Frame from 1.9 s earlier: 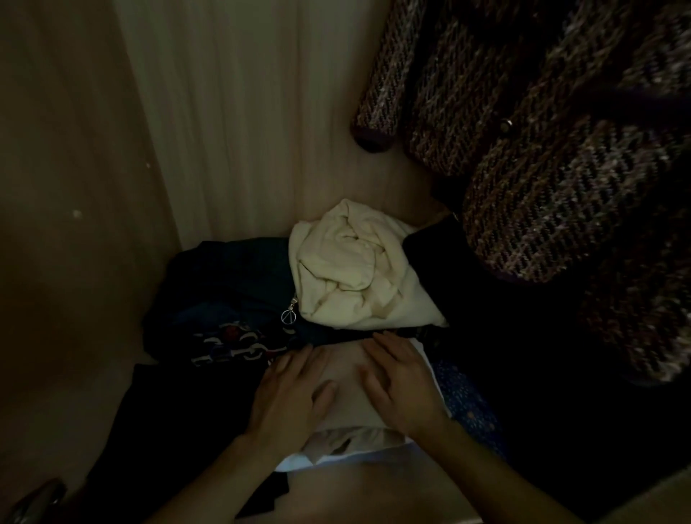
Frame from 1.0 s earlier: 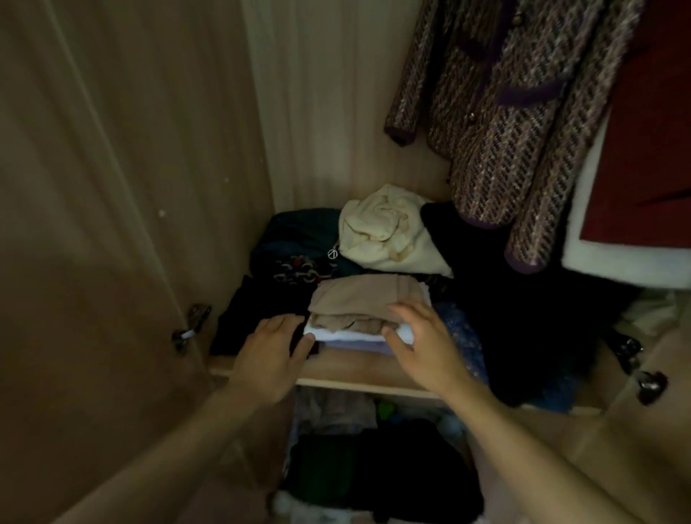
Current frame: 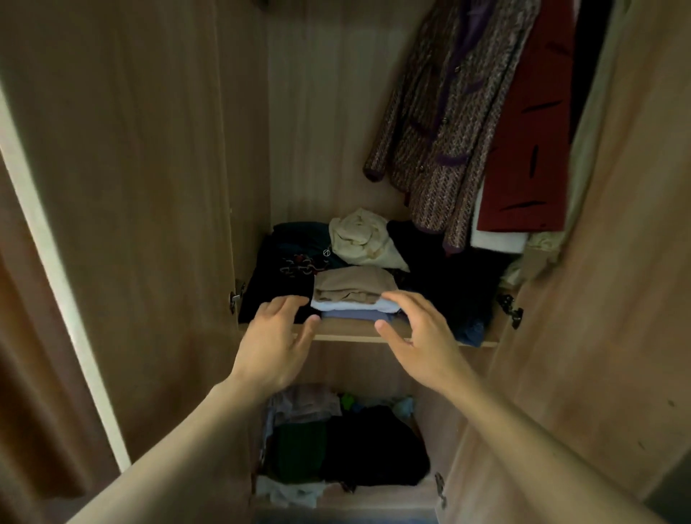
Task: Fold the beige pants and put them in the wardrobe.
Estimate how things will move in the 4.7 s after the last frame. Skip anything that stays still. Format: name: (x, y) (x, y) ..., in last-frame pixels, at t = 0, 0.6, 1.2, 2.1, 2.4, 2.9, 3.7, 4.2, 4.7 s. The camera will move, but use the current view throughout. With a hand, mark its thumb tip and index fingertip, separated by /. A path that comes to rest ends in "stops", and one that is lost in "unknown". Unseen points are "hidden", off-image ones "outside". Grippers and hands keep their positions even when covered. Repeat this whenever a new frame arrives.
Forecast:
light wooden wardrobe door with metal handle: (605, 292) (605, 292) (656, 232) (590, 226) (559, 210) (519, 201) (506, 169) (498, 183) (493, 184)
left hand: (313, 312)/(306, 295) (542, 322)/(520, 304) (682, 310)/(654, 282) (587, 325)/(587, 300) (512, 301)/(513, 289) (451, 275)/(450, 269) (419, 256)/(410, 235) (408, 249)/(398, 231) (395, 245)/(380, 226)
right hand: (378, 318)/(381, 292) (688, 344)/(681, 308) outside (622, 292)/(679, 227) (525, 272)/(563, 209) (454, 253)/(492, 180) (422, 230)/(453, 172) (423, 240)/(442, 185) (419, 236)/(431, 186)

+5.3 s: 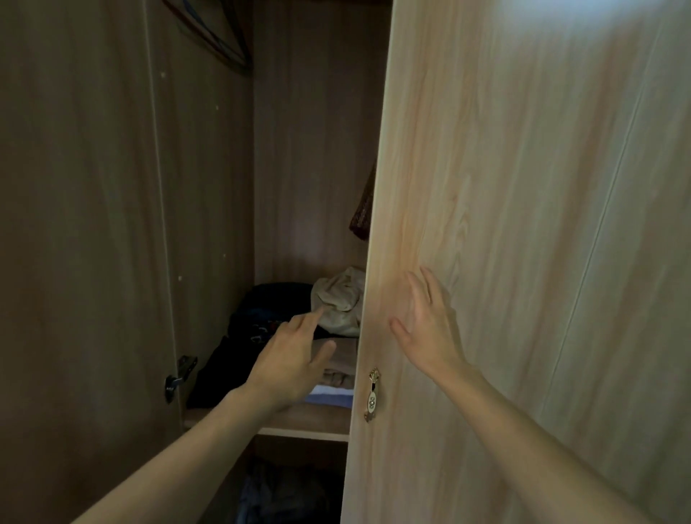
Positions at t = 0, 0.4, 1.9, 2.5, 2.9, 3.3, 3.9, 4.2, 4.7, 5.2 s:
light wooden wardrobe door with metal handle: (81, 259) (81, 259) (89, 240) (170, 280) (228, 275) (241, 258) (258, 277) (269, 258) (259, 238) (253, 233)
left hand: (333, 338)/(321, 302) (326, 388)/(314, 345) outside outside (213, 377)/(215, 281) (265, 352)/(274, 273) (307, 328)/(316, 267) (324, 316)/(317, 250) (344, 309)/(338, 240) (346, 304)/(342, 238)
right hand: (391, 318)/(412, 271) (384, 376)/(408, 321) outside/(22, 331) (154, 425)/(201, 337) (232, 413)/(252, 336) (278, 373)/(302, 315) (335, 342)/(363, 293) (346, 329)/(385, 277) (356, 300)/(411, 238) (366, 289)/(412, 235)

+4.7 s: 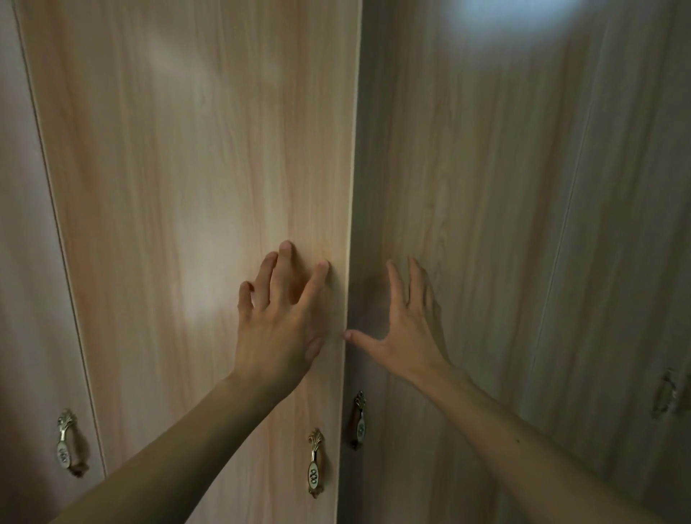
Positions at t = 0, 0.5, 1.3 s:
left hand: (327, 341)/(316, 264) (326, 331)/(317, 259) (325, 316)/(323, 252)
right hand: (342, 330)/(396, 255) (349, 314)/(392, 250) (366, 328)/(391, 254)

